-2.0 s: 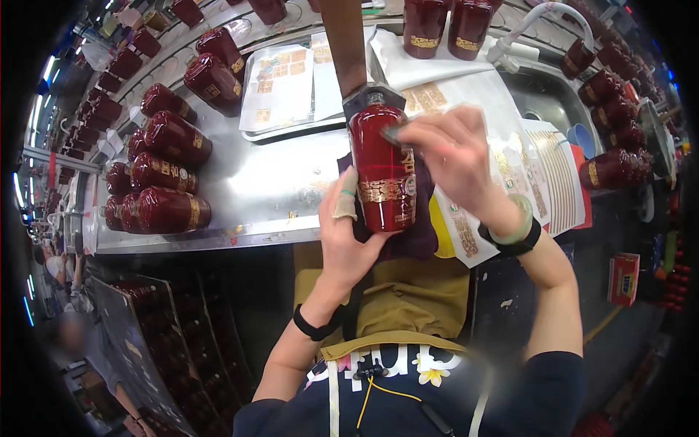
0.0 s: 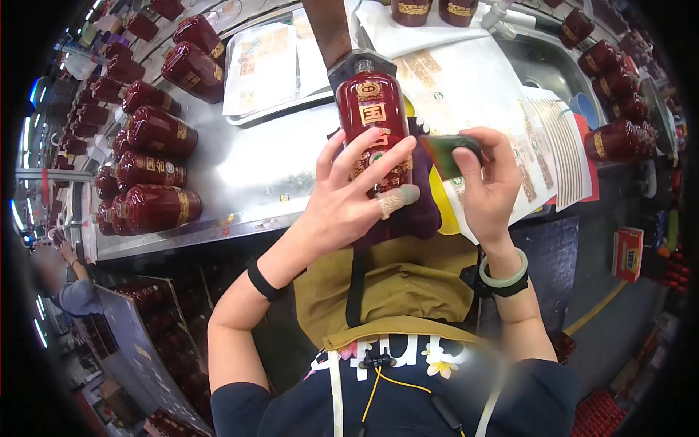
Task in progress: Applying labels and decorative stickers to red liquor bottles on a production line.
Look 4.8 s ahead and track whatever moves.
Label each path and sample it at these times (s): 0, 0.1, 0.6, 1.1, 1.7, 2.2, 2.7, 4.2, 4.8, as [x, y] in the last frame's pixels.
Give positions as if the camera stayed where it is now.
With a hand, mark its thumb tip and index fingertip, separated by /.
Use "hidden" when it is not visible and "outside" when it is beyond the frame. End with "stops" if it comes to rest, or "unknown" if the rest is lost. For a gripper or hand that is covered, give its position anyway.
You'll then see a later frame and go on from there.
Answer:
dark green scraper: [450, 152] [443, 161] [417, 227] [461, 172] [425, 174] [419, 187] [372, 165] [386, 143] [390, 177]
left hand: [383, 203]/[408, 195] [391, 218]/[398, 168] [363, 172]/[345, 123] [373, 169]/[344, 115] [407, 203]/[361, 136] [394, 195]/[361, 145] [400, 193]/[343, 130] [383, 202]/[340, 138] [377, 198]/[345, 142]
right hand: [461, 145]/[469, 130] [439, 168]/[445, 155] [430, 222]/[425, 217] [458, 174]/[469, 164] [440, 180]/[442, 171] [436, 195]/[435, 183] [398, 177]/[383, 168] [394, 154]/[397, 139] [403, 182]/[405, 165]

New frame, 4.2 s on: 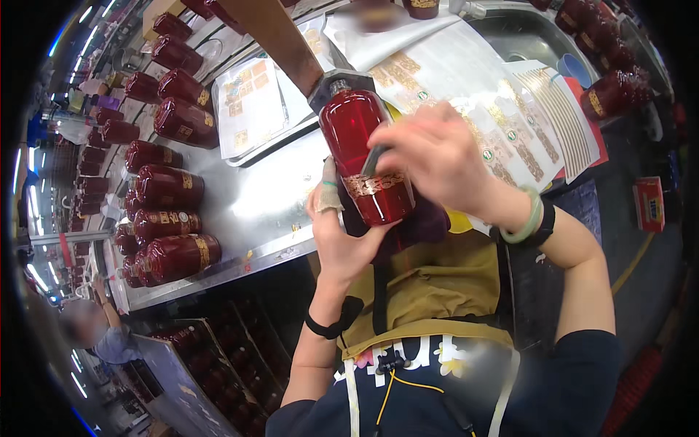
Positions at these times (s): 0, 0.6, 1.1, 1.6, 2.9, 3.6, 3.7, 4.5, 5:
red liquor bottle: [365, 155] [365, 153] [367, 151] [365, 152] [375, 155] [376, 157] [379, 154] [371, 155] [373, 155]
dark green scraper: [374, 160] [387, 190] [413, 129] [436, 103] [437, 222] [429, 227] [438, 225] [413, 123] [414, 119]
square gold character sticker: [242, 140] [242, 140] [242, 140] [242, 140] hidden [322, 130] [335, 139] [367, 136] [373, 138]
left hand: [389, 213]/[333, 161] [382, 210]/[338, 164] [383, 213]/[393, 177] [398, 226]/[371, 176] [260, 172]/[229, 127] [320, 154]/[314, 134] [364, 179]/[354, 148] [360, 138]/[330, 115] [356, 132]/[336, 115]
right hand: [384, 168]/[382, 154] [401, 193]/[399, 176] [421, 138]/[422, 123] [441, 101]/[441, 87] [406, 217]/[410, 193] [404, 218]/[397, 200] [404, 225]/[398, 203] [369, 134]/[375, 92] [373, 129]/[376, 93]

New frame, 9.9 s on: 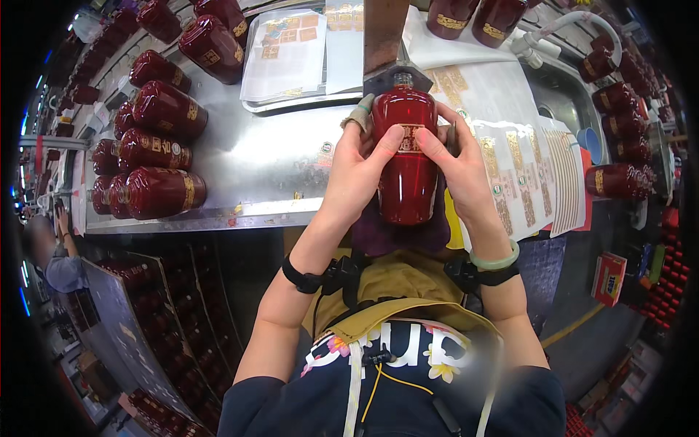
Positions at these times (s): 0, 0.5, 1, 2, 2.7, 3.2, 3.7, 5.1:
dark green scraper: [451, 138] [453, 140] [432, 190] [454, 151] [455, 146] [450, 151] [402, 132] [457, 145]
left hand: [401, 129]/[375, 100] [397, 125]/[373, 100] [400, 131]/[375, 100] [400, 127]/[375, 97] [408, 138]/[376, 100] [394, 132]/[374, 100] [362, 122]/[373, 96] [394, 127]/[378, 96]
right hand: [418, 132]/[427, 105] [426, 133]/[431, 110] [431, 173]/[433, 162] [420, 143]/[434, 140] [422, 137]/[437, 140] [449, 124]/[450, 118] [429, 153]/[413, 137] [419, 156]/[435, 108]

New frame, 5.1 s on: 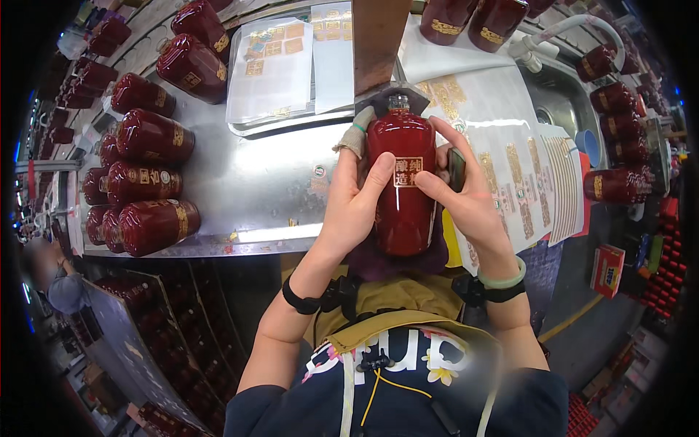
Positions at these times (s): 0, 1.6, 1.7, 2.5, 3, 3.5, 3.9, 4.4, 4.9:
dark green scraper: [455, 168] [405, 129] [471, 113] [456, 160] [462, 152] [456, 172] [456, 173] [483, 177] [491, 182]
square gold character sticker: [407, 172] [408, 174] [407, 172] [409, 172] [409, 179] [410, 184] [410, 188] [401, 177] [390, 165]
left hand: [389, 155]/[371, 116] [342, 151]/[357, 129] [388, 143]/[373, 120] [378, 156]/[369, 123] [380, 153]/[371, 124] [392, 167]/[369, 124] [401, 187]/[371, 127] [406, 186]/[376, 141] [346, 147]/[382, 136]
right hand: [416, 183]/[431, 127] [441, 136]/[433, 115] [477, 122]/[480, 96] [416, 172]/[428, 122] [421, 152]/[428, 123] [411, 191]/[431, 126] [414, 193]/[432, 126] [462, 167]/[455, 138] [485, 181]/[503, 147]

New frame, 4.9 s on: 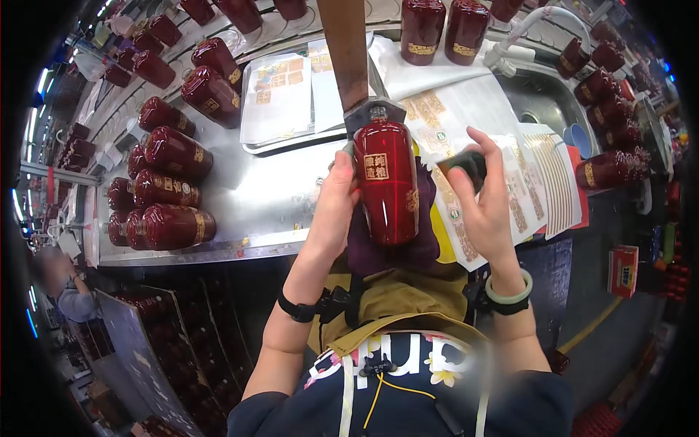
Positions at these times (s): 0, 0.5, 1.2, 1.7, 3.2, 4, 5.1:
red liquor bottle: [387, 179] [387, 179] [390, 182] [387, 183] [442, 53] [425, 55] [432, 53]
red liquor bottle: [178, 227] [178, 227] [178, 227] [178, 227] [178, 227] [178, 223] [393, 184]
dark green scraper: [463, 169] [432, 119] [435, 162] [446, 164] [473, 31] [459, 24] hidden
square gold character sticker: [376, 167] [385, 167] [392, 170] [389, 172] hidden hidden hidden
left hand: [334, 148]/[369, 146] [350, 145]/[359, 136] [371, 157]/[357, 130] [360, 161]/[354, 143] [349, 214]/[324, 172] [206, 205]/[166, 238] [377, 176]/[383, 174]
right hand: [457, 170]/[469, 137] [441, 124]/[427, 107] [398, 168]/[408, 134] [423, 151]/[410, 133] [460, 22]/[464, 20] [441, 21]/[448, 12] [387, 249]/[426, 158]

